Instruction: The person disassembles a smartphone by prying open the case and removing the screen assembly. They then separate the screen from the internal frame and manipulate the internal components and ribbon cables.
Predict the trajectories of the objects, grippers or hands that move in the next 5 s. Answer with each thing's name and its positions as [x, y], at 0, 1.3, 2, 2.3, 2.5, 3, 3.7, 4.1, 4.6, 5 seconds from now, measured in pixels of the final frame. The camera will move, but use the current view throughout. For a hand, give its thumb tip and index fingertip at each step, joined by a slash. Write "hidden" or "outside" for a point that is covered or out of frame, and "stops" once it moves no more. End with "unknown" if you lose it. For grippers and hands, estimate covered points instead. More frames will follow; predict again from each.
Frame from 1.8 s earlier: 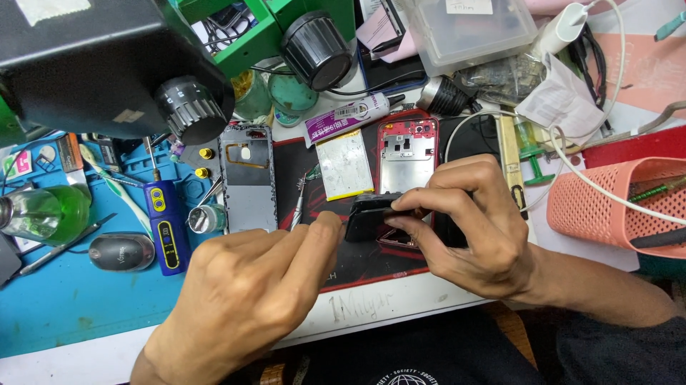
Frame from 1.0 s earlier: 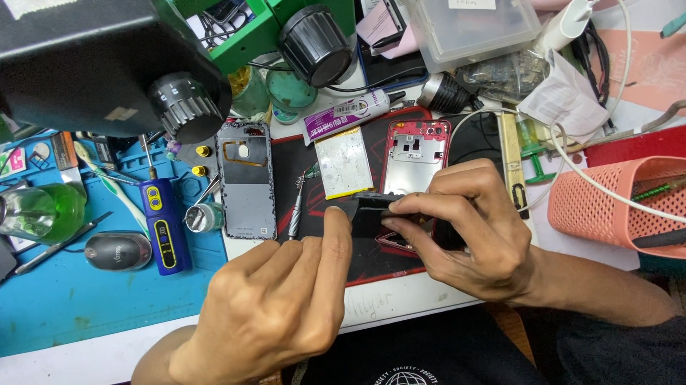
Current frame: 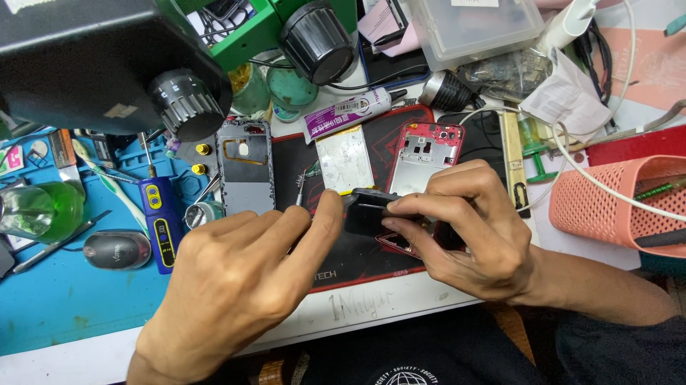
thin metal pry tool: [347, 200] [346, 202] [355, 197] [346, 198] [341, 198] [341, 200] [342, 203] [342, 211] [360, 202] [366, 202]
left hand: [312, 213]/[332, 197] [341, 221]/[329, 204] [351, 223]/[341, 188] [310, 207]/[332, 194] [293, 196]/[325, 197] [317, 195]/[319, 198] [319, 199]/[319, 199] [328, 226]/[318, 217] [345, 232]/[345, 195] [360, 227]/[355, 191]

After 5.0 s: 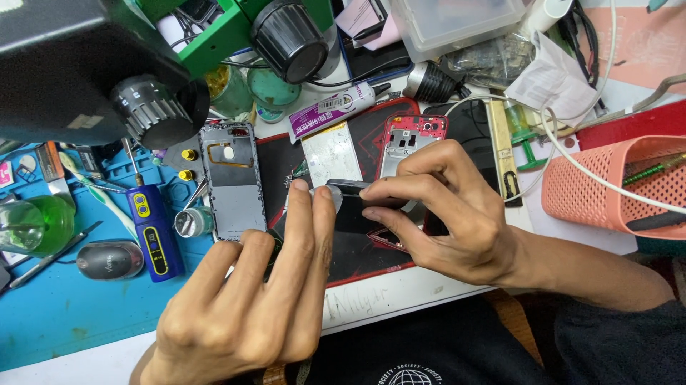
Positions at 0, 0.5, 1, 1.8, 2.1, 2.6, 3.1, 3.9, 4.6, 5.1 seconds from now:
thin metal pry tool: [333, 198] [333, 200] [335, 200] [342, 196] [339, 196] [327, 203] [338, 202] [328, 209] [309, 209] [316, 198]
left hand: [327, 224]/[323, 188] [323, 235]/[320, 189] [329, 227]/[322, 191] [333, 224]/[328, 184] [337, 209]/[323, 188] [312, 209]/[305, 196] [323, 239]/[320, 191] [297, 197]/[302, 202] [295, 225]/[290, 210] [303, 216]/[298, 201]
right hand: [364, 205]/[370, 187] [364, 206]/[370, 188] [363, 206]/[368, 186] [364, 205]/[367, 187] [363, 205]/[369, 187] [362, 216]/[362, 197] [362, 211]/[365, 191] [361, 221]/[359, 206] [363, 209]/[367, 192] [358, 208]/[364, 190]

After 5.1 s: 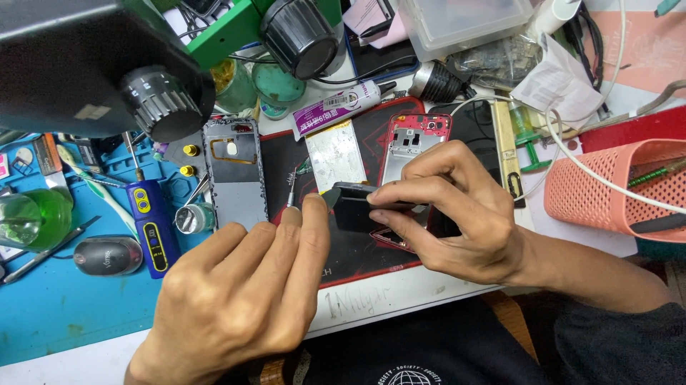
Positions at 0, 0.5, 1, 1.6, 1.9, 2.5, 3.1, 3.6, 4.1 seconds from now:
left hand: [317, 216]/[312, 200] [333, 219]/[323, 192] [309, 193]/[314, 187] [317, 195]/[311, 187] [335, 225]/[324, 187] [318, 204]/[313, 197] [325, 196]/[302, 220] [337, 199]/[306, 218] [329, 198]/[297, 218]
right hand: [369, 208]/[376, 191] [373, 208]/[377, 188] [370, 208]/[377, 188] [370, 207]/[377, 186] [371, 208]/[376, 188] [368, 211]/[372, 191] [373, 213]/[377, 189] [380, 217]/[378, 190] [412, 215]/[376, 183]

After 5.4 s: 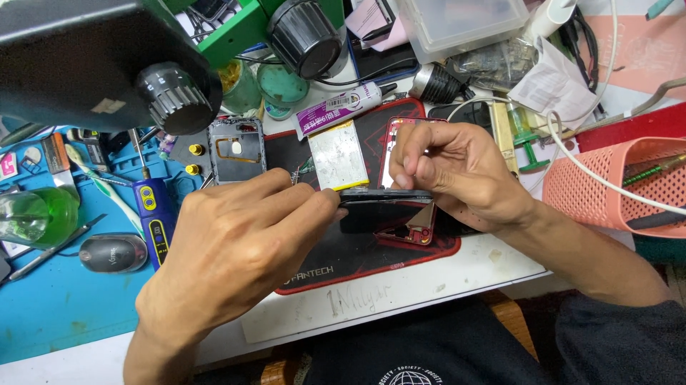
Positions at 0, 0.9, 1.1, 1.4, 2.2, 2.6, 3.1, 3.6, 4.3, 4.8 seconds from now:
black phone screen assembly: [385, 210] [388, 215] [387, 215] [387, 216] [380, 228] [378, 228] [378, 229] [376, 226] stops
red phone frame: [412, 182] [412, 182] [412, 182] [417, 187] [418, 186] [415, 184] [405, 176] [408, 179] [398, 177] [398, 177]
left hand: [332, 200]/[307, 222] [309, 193]/[307, 223] [314, 198]/[308, 223] [313, 197]/[319, 215] [338, 223]/[336, 243] [339, 223]/[339, 242] [358, 241]/[338, 255] [351, 236]/[343, 240] [342, 234]/[343, 239] [340, 233]/[342, 240]
right hand: [415, 170]/[412, 175] [439, 202]/[374, 192] [433, 201]/[366, 184] [430, 216]/[354, 191] [425, 230]/[339, 207] [426, 221]/[339, 209] [431, 215]/[337, 219] [426, 213]/[336, 210] [415, 204]/[346, 204] [412, 205]/[345, 207]

